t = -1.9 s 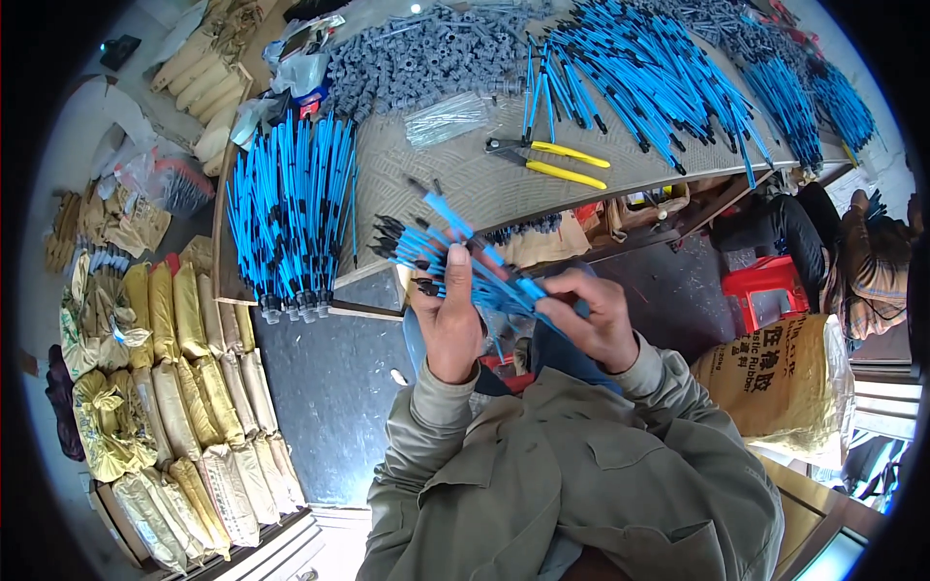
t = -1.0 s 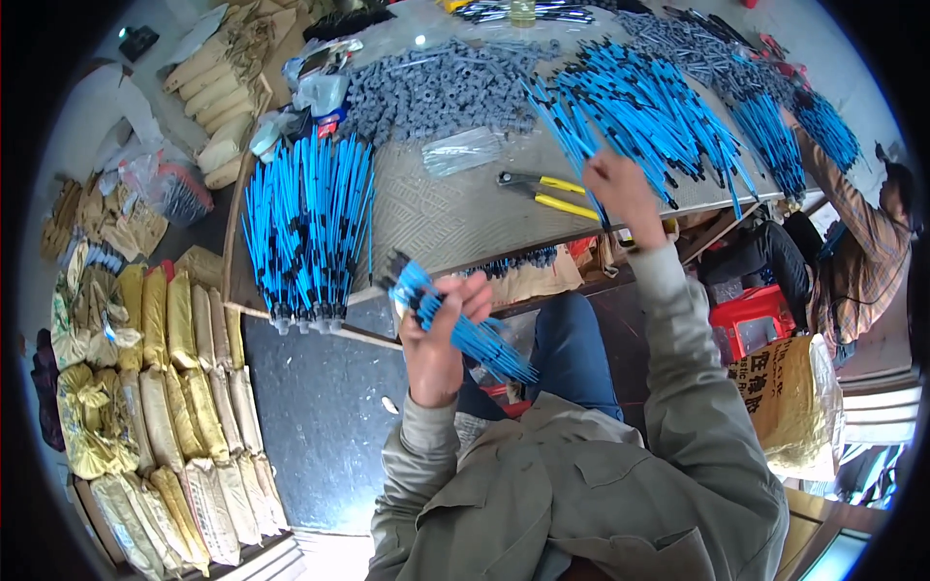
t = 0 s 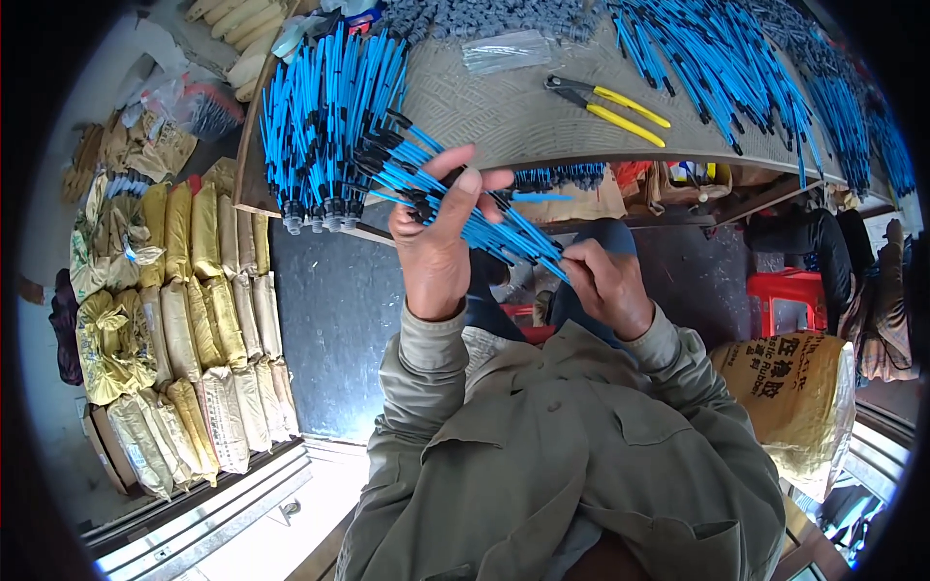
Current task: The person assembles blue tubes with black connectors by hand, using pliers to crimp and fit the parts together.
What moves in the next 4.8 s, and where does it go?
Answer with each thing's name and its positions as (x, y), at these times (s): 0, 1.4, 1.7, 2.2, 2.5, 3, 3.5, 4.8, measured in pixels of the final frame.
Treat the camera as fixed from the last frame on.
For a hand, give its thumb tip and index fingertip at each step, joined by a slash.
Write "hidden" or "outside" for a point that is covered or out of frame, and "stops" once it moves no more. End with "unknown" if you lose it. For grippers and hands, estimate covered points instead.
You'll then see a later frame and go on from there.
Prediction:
bundle of blue ribs with black connectors: (458, 206) (563, 236) (559, 226) (514, 224) (508, 225) (511, 227) (512, 239) (498, 201)
blue rib with black connectors: hidden hidden hidden hidden (644, 61) (660, 81) (659, 78) (550, 200)
left hand: (473, 181)/(468, 153) (583, 269)/(594, 251) (582, 261)/(589, 246) (555, 244)/(564, 222) (497, 217)/(520, 211) (523, 222)/(528, 206) (530, 228)/(531, 210) (520, 188)/(519, 167)
right hand: (566, 266)/(572, 258) (564, 252)/(561, 231) (564, 237)/(563, 223) (652, 56)/(644, 53) (642, 51)/(655, 53) (668, 102)/(671, 92) (677, 108)/(679, 106) (605, 238)/(598, 212)

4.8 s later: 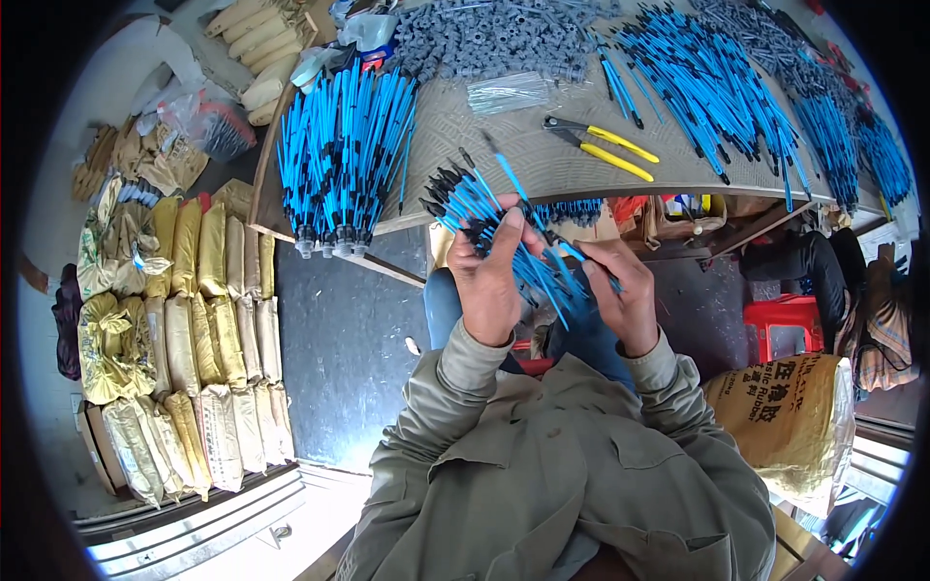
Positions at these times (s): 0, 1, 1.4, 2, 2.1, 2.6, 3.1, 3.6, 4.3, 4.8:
bundle of blue ribs with black connectors: (497, 232) (513, 278) (425, 441) (462, 401) (470, 389) (507, 282) (499, 231) (491, 205) (492, 171) (499, 171)
thin silver wire: hidden hidden hidden hidden hidden hidden hidden hidden (496, 85) (500, 106)
left hand: (516, 220)/(516, 201) (550, 296)/(569, 265) (412, 427)/(501, 404) (471, 379)/(529, 419) (473, 372)/(530, 410) (507, 299)/(547, 301) (511, 274)/(527, 257) (529, 240)/(537, 217) (516, 197)/(519, 175) (511, 192)/(518, 177)
right hand: (596, 268)/(589, 243) (568, 319)/(493, 331) (574, 384)/(506, 307) (540, 396)/(506, 287) (561, 380)/(507, 270) (505, 227)/(485, 192) (502, 176)/(489, 153) (555, 141)/(544, 111) (508, 87)/(512, 88) (561, 141)/(552, 131)

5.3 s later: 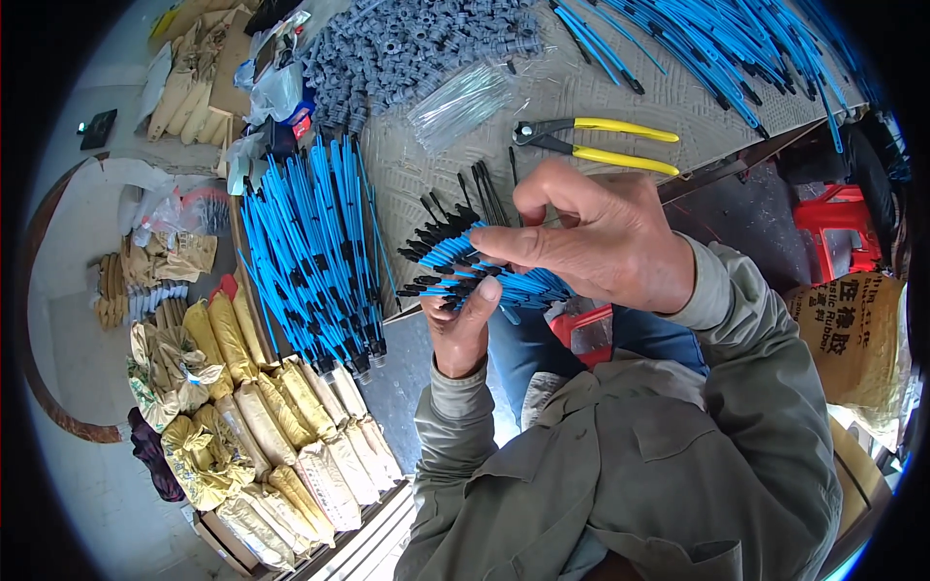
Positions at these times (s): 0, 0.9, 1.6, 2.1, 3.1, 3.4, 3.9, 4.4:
bundle of blue ribs with black connectors: (468, 254) (468, 260) (461, 257) (457, 260) (465, 237) (496, 259) (496, 258) (500, 237)
thin silver wire: (468, 240) (468, 263) (464, 269) (465, 275) (494, 266) (501, 264) (510, 281) (509, 251)
left hand: (492, 286)/(469, 257) (501, 285)/(484, 258) (481, 294)/(456, 246) (496, 288)/(481, 262) (528, 270)/(508, 243) (533, 284)/(530, 258) (543, 290)/(546, 267) (543, 280)/(547, 259)
right hand: (528, 250)/(489, 238) (537, 250)/(485, 239) (521, 265)/(500, 250) (518, 277)/(491, 256) (498, 296)/(454, 286) (489, 221)/(452, 212) (462, 160)/(451, 156) (460, 74)/(456, 74)

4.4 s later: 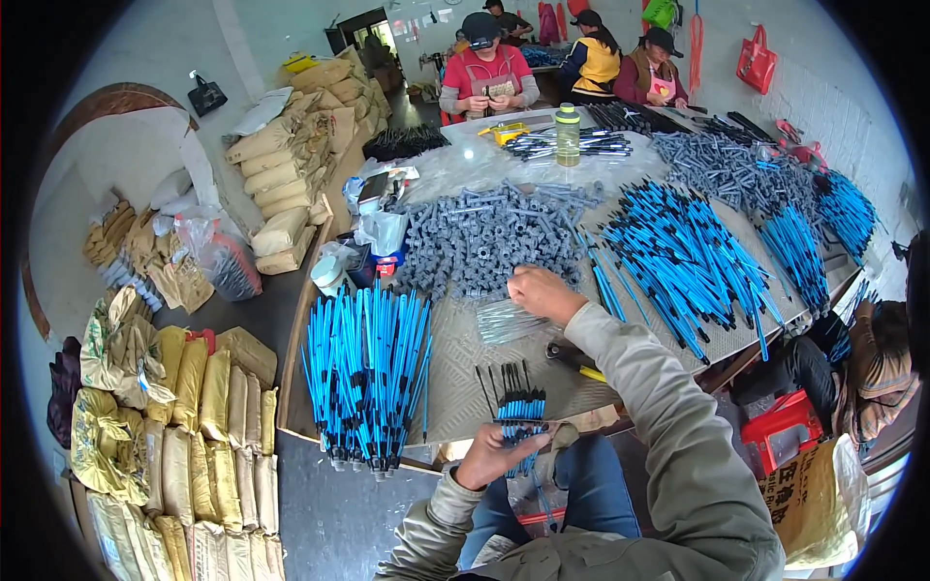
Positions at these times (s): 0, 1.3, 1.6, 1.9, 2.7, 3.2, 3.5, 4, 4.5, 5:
thin silver wire: (523, 423) (511, 420) (504, 420) (512, 421) (511, 426) (491, 423) (491, 424) (493, 425) (492, 426) (501, 433)
thin silver wire: (509, 288) (542, 382) (540, 383) (543, 384) (539, 389) (534, 389) (532, 390) (529, 392) (526, 393) (521, 398)
left hand: (542, 446)/(547, 434) (535, 437)/(540, 426) (534, 437)/(536, 416) (538, 440)/(537, 431) (533, 443)/(533, 436) (533, 439)/(540, 427) (534, 441)/(539, 427) (531, 441)/(534, 418) (532, 442)/(536, 424) (535, 446)/(542, 430)
right hand: (520, 295)/(516, 294) (586, 396)/(563, 380) (583, 397)/(560, 381) (572, 403)/(560, 382) (570, 403)/(559, 387) (558, 392)/(550, 387) (555, 397)/(547, 388) (556, 402)/(544, 391) (562, 412)/(546, 391) (543, 400)/(535, 384)

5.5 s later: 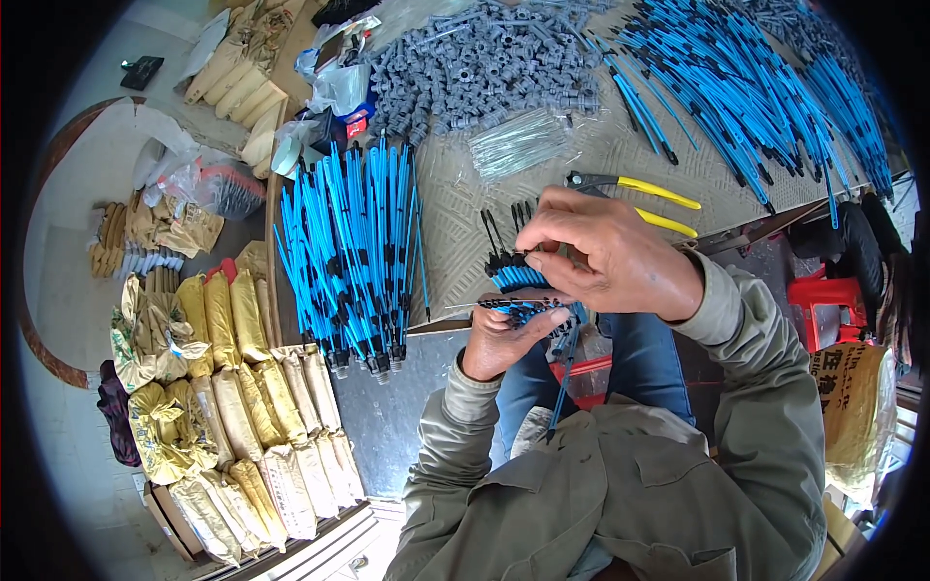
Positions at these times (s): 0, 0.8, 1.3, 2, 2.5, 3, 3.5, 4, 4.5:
bundle of blue ribs with black connectors: (523, 283) (524, 293) (522, 298) (519, 297) (531, 305) (538, 285) (544, 290) (556, 321) (553, 323)
thin silver wire: (511, 304) (507, 319) (502, 326) (512, 327) (522, 328) (541, 302) (555, 325) (572, 346) (559, 342)
thin silver wire: (523, 256) (511, 272) (510, 279) (504, 287) (523, 273) (540, 260) (549, 279) (565, 335) (552, 319)
left hand: (561, 315)/(564, 300) (557, 329)/(557, 310) (554, 339)/(555, 322) (545, 343)/(547, 320) (561, 342)/(564, 316) (576, 322)/(581, 291) (576, 340)/(587, 312) (574, 361)/(583, 316) (536, 381)/(551, 327)
right hand: (542, 261)/(529, 246) (517, 285)/(526, 262) (515, 298)/(516, 275) (503, 297)/(501, 279) (511, 292)/(508, 277) (595, 257)/(582, 236) (555, 301)/(515, 256) (554, 298)/(519, 253) (547, 290)/(513, 254)

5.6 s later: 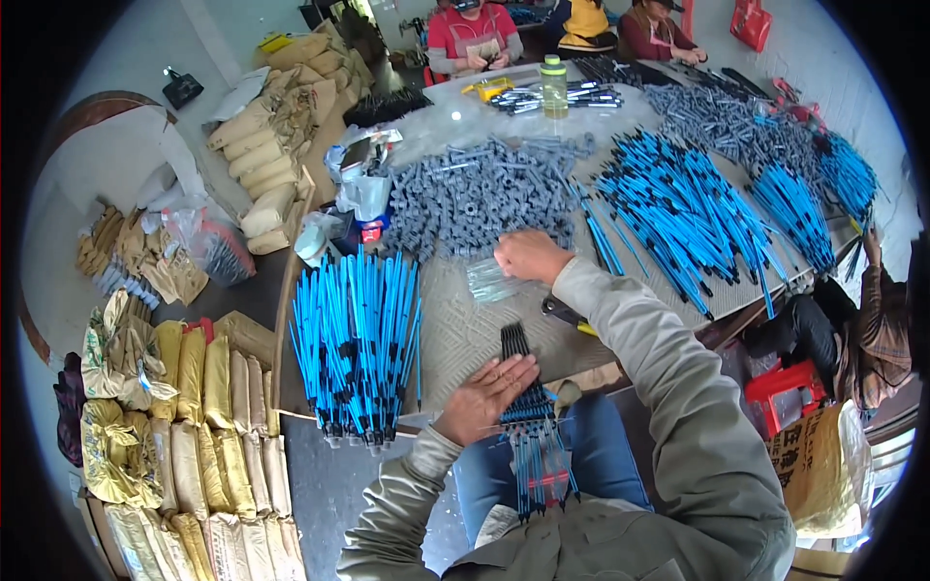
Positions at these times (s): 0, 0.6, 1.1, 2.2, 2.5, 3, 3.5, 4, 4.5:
thin silver wire: (535, 428) (535, 422) hidden (545, 434) (549, 432) (552, 428) (559, 426) (566, 419) hidden
thin silver wire: (532, 418) (532, 412) hidden (539, 420) (543, 419) (548, 415) (554, 412) (558, 407) hidden
thin silver wire: (497, 267) (492, 262) hidden (524, 315) (524, 315) (519, 315) (523, 315) (513, 318) hidden
left hand: (517, 428)/(534, 367) (510, 426)/(534, 364) (501, 424)/(535, 365) (508, 420)/(535, 362) (509, 417)/(536, 362) (506, 415)/(537, 361) (515, 421)/(538, 363) (526, 427)/(536, 361) (539, 417)/(537, 365)
right hand: (504, 260)/(511, 258) (501, 260)/(502, 257) (560, 333)/(553, 330) (552, 315)/(539, 313) (553, 311)/(539, 309) (539, 312)/(534, 311) (546, 308)/(546, 302) (554, 378)/(550, 369) (540, 424)/(541, 410)

